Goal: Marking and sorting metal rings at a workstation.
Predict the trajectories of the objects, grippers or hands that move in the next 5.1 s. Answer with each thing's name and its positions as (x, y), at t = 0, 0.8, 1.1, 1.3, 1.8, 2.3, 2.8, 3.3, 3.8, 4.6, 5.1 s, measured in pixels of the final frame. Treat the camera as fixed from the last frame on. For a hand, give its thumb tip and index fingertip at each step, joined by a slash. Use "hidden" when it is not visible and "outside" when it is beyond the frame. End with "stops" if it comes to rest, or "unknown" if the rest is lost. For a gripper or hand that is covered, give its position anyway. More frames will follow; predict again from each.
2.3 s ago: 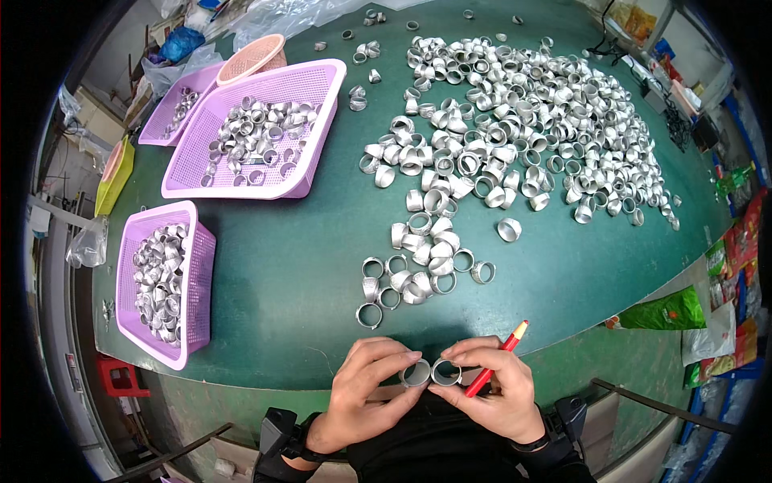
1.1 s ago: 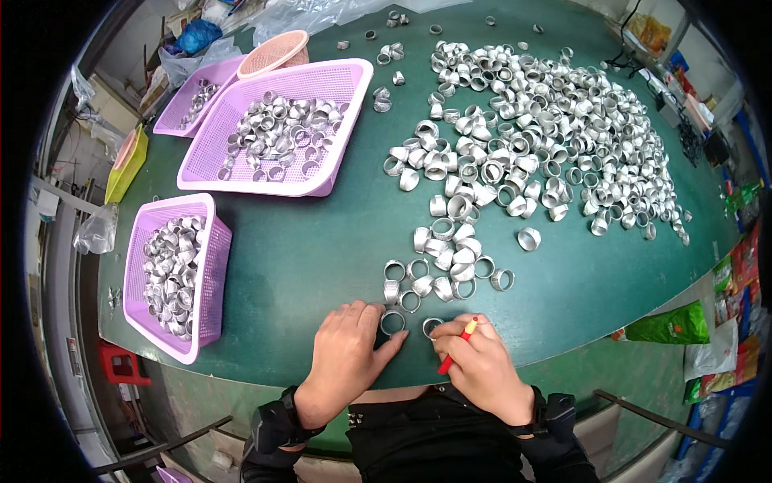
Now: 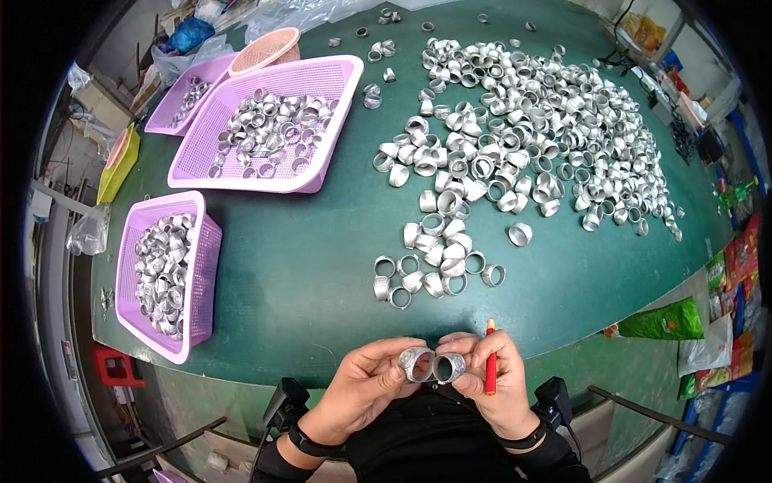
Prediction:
red marking pencil: (491, 357) (494, 361) (496, 361) (497, 348) (497, 340) (536, 333) (505, 289) (483, 297) (483, 283) (545, 320) (510, 333)
silver metal ring: (417, 363) (417, 369) (405, 379) (418, 383) (415, 381) (317, 267) hidden hidden hidden hidden hidden
silver metal ring: (449, 367) (447, 364) (447, 371) (452, 379) (444, 372) (328, 303) hidden hidden hidden hidden hidden
silver metal ring: (399, 297) (399, 297) (399, 297) (399, 297) (399, 297) (399, 297) (399, 297) (399, 297) (399, 297) (410, 356) (406, 358)
silver metal ring: (381, 287) (381, 287) (381, 287) (381, 287) (381, 287) (381, 287) (379, 285) (392, 306) (403, 300) (424, 331) (424, 331)
silver metal ring: hidden hidden hidden hidden hidden hidden hidden hidden hidden (477, 327) (473, 347)
left hand: (398, 370)/(419, 345) (417, 377)/(417, 347) (428, 393)/(430, 352) (444, 393)/(447, 364) (439, 389)/(447, 356) (330, 275)/(328, 236) (383, 298)/(371, 292) (394, 335)/(385, 320) (407, 311)/(391, 296) (412, 373)/(409, 343) (407, 372)/(409, 347)
right hand: (448, 384)/(475, 361) (443, 381)/(464, 358) (440, 387)/(469, 358) (452, 378)/(467, 362) (472, 368)/(470, 358) (524, 341)/(510, 332) (496, 300)/(493, 280) (474, 309)/(469, 286) (436, 296)/(446, 281) (495, 339)/(509, 324) (478, 362)/(477, 340)

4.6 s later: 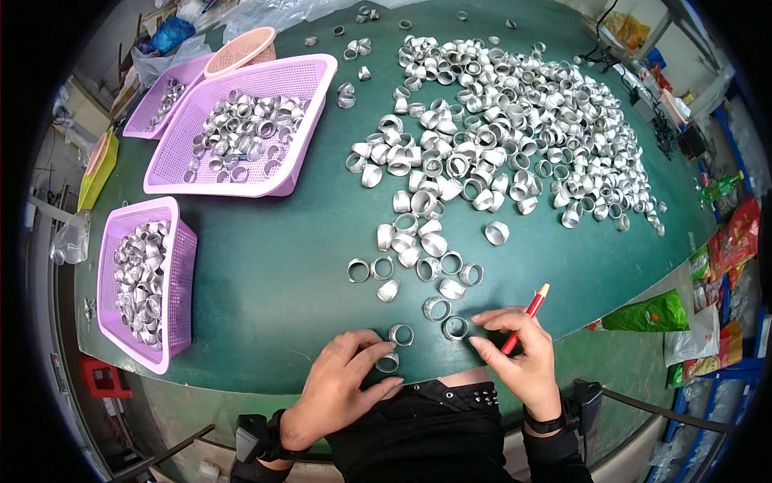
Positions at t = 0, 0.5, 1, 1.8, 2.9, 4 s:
red marking pencil: (525, 320) (489, 334) (486, 358) (462, 349) (491, 374) (462, 329)
silver metal ring: (387, 361) (384, 362) (403, 387) (415, 387) (400, 393) hidden
silver metal ring: (455, 328) (452, 350) (428, 383) (441, 372) (408, 413) hidden
silver metal ring: (437, 309) (437, 309) (437, 309) (437, 309) (437, 309) (421, 330)
left hand: (391, 377)/(387, 347) (387, 376)/(387, 351) (410, 403)/(401, 373) (400, 396)/(421, 373) (398, 398)/(416, 372) (402, 357)/(397, 334)
right hand: (474, 340)/(488, 325) (458, 364)/(455, 342) (424, 403)/(437, 370) (455, 380)/(440, 354) (422, 436)/(460, 395) (431, 339)/(437, 322)

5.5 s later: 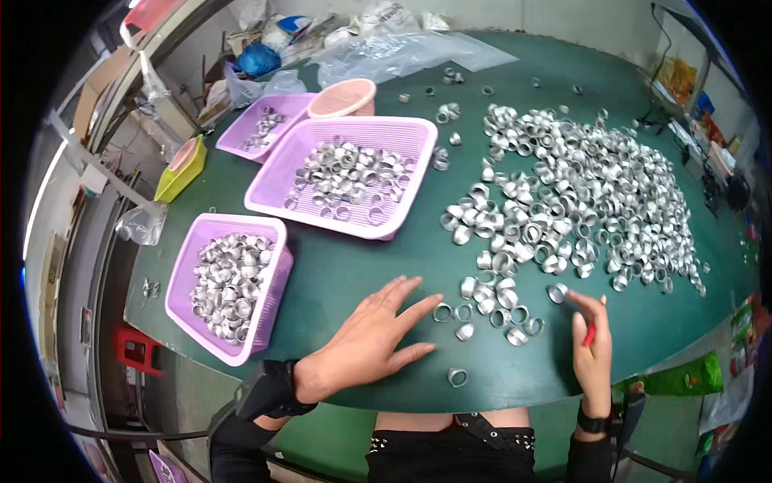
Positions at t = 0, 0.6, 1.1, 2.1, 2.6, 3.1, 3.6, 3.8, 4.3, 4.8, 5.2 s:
red marking pencil: (591, 331) (544, 353) (530, 394) (527, 401) (535, 392) (519, 400) (523, 411) (560, 411) (505, 359) (516, 369) (512, 371)
silver metal ring: (458, 377) (458, 377) (449, 386) (462, 402) (466, 397) (462, 403) hidden hidden hidden hidden hidden
silver metal ring: hidden (501, 357) (491, 376) (483, 406) (499, 393) (485, 403) (479, 422) (450, 434) hidden hidden hidden
silver metal ring: hidden hidden (463, 349) (463, 349) (463, 349) (463, 349) (463, 349) (463, 349) (463, 349) (445, 375) (446, 379)
left hand: (411, 323)/(417, 283) (456, 362)/(450, 326) (455, 398)/(450, 380) (466, 423)/(462, 390) (466, 413)/(468, 388) (461, 411)/(468, 391) (463, 415)/(485, 399) (471, 434)/(477, 437) (434, 324)/(429, 308) (430, 392)/(440, 381) (448, 388)/(447, 369)
right hand: (577, 326)/(577, 312) (511, 357)/(515, 345) (503, 406)/(502, 393) (469, 430)/(501, 404) (496, 407)/(516, 388) (470, 418)/(492, 392) (460, 449)/(503, 406) (517, 423)/(546, 414) (488, 362)/(488, 347) (489, 371)/(491, 361) (498, 379)/(494, 367)

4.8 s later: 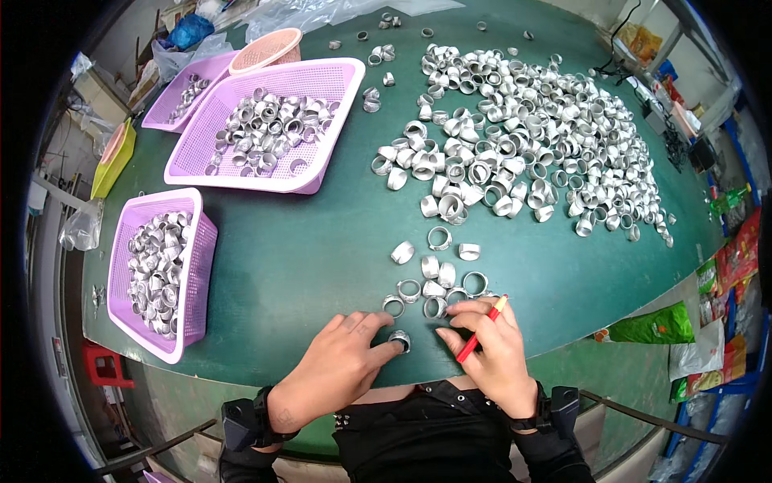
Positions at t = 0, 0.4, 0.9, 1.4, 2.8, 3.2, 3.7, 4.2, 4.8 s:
red marking pencil: (481, 330) (476, 332) hidden hidden (468, 342) (465, 371) (464, 364) (445, 369) (449, 382)
silver metal ring: (399, 342) (402, 346) (408, 329) hidden (390, 345) (396, 366) (399, 365) (373, 363) (376, 364)
silver metal ring: hidden hidden hidden hidden (442, 334) (419, 367) (426, 356) (405, 365) (411, 375)
left hand: (385, 363)/(394, 350) (405, 356)/(401, 334) (422, 339)/(415, 325) (422, 311)/(411, 304) (394, 356)/(389, 332) (400, 380)/(387, 350) (388, 380)/(398, 356) (377, 374)/(367, 349) (375, 377)/(355, 346)
right hand: (449, 333)/(451, 322) (460, 341)/(454, 329) (453, 315)/(463, 309) (461, 304)/(445, 293) (443, 352)/(450, 330) (422, 386)/(437, 362) (428, 373)/(436, 346) (410, 379)/(416, 354) (416, 391)/(422, 368)

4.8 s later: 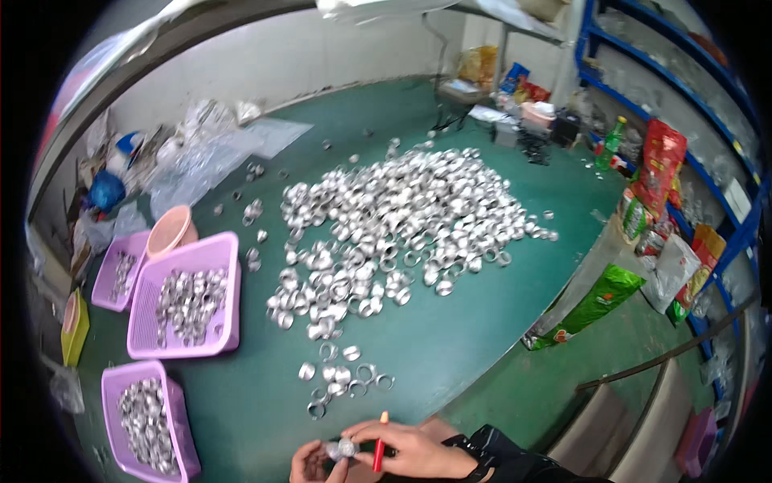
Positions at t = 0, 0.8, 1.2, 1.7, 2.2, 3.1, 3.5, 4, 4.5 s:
red marking pencil: (380, 444) (401, 440) (432, 421) (471, 388) (459, 381) (456, 366) (452, 360) (457, 356) (392, 371)
silver metal ring: (333, 450) (349, 453) (361, 480) hidden hidden hidden hidden hidden hidden
silver metal ring: (347, 448) (365, 445) hidden hidden hidden hidden hidden hidden hidden
handful of silver metal rings: hidden hidden hidden hidden hidden hidden (357, 247) (338, 318) (324, 362)
left hand: (338, 460)/(313, 442) (360, 463)/(340, 442) outside/(377, 477) (202, 293)/(184, 263) (367, 294)/(355, 260) (376, 222)/(371, 202) (377, 253)/(373, 240) (358, 316)/(362, 306) (325, 396)/(333, 379)
right hand: (358, 458)/(353, 440) (373, 457)/(373, 439) (398, 429)/(409, 420) (441, 376)/(451, 381) (437, 369)/(449, 370) (440, 355)/(449, 357) (439, 346)/(450, 352) (440, 346)/(447, 345) (375, 373)/(374, 356)

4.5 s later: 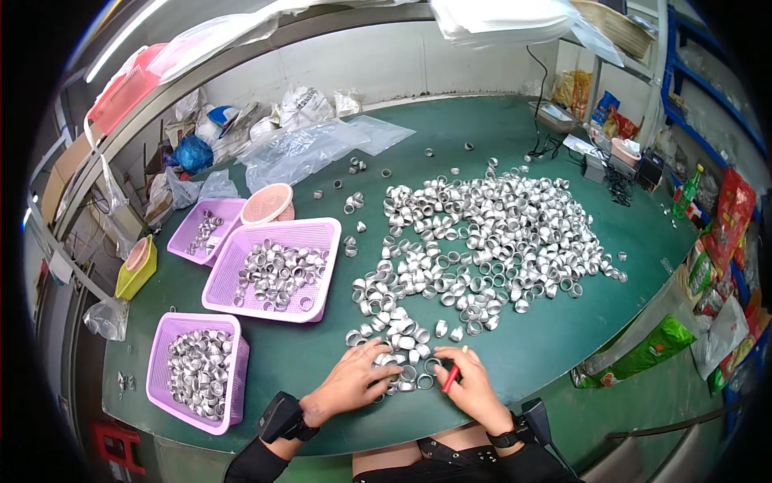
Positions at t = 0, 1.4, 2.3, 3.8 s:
red marking pencil: (454, 372) (464, 380) (480, 382) (474, 417)
handful of silver metal rings: (393, 353) (392, 369) stops
silver metal ring: hidden (338, 401) (356, 413) (402, 428)
silver metal ring: hidden hidden (463, 379) (449, 412)
left hand: (386, 383)/(398, 369) (340, 401)/(338, 393) (362, 426)/(359, 410) (407, 439)/(396, 414)
right hand: (438, 371)/(441, 355) (449, 377)/(460, 364) (472, 384)/(477, 374) (443, 429)/(450, 401)

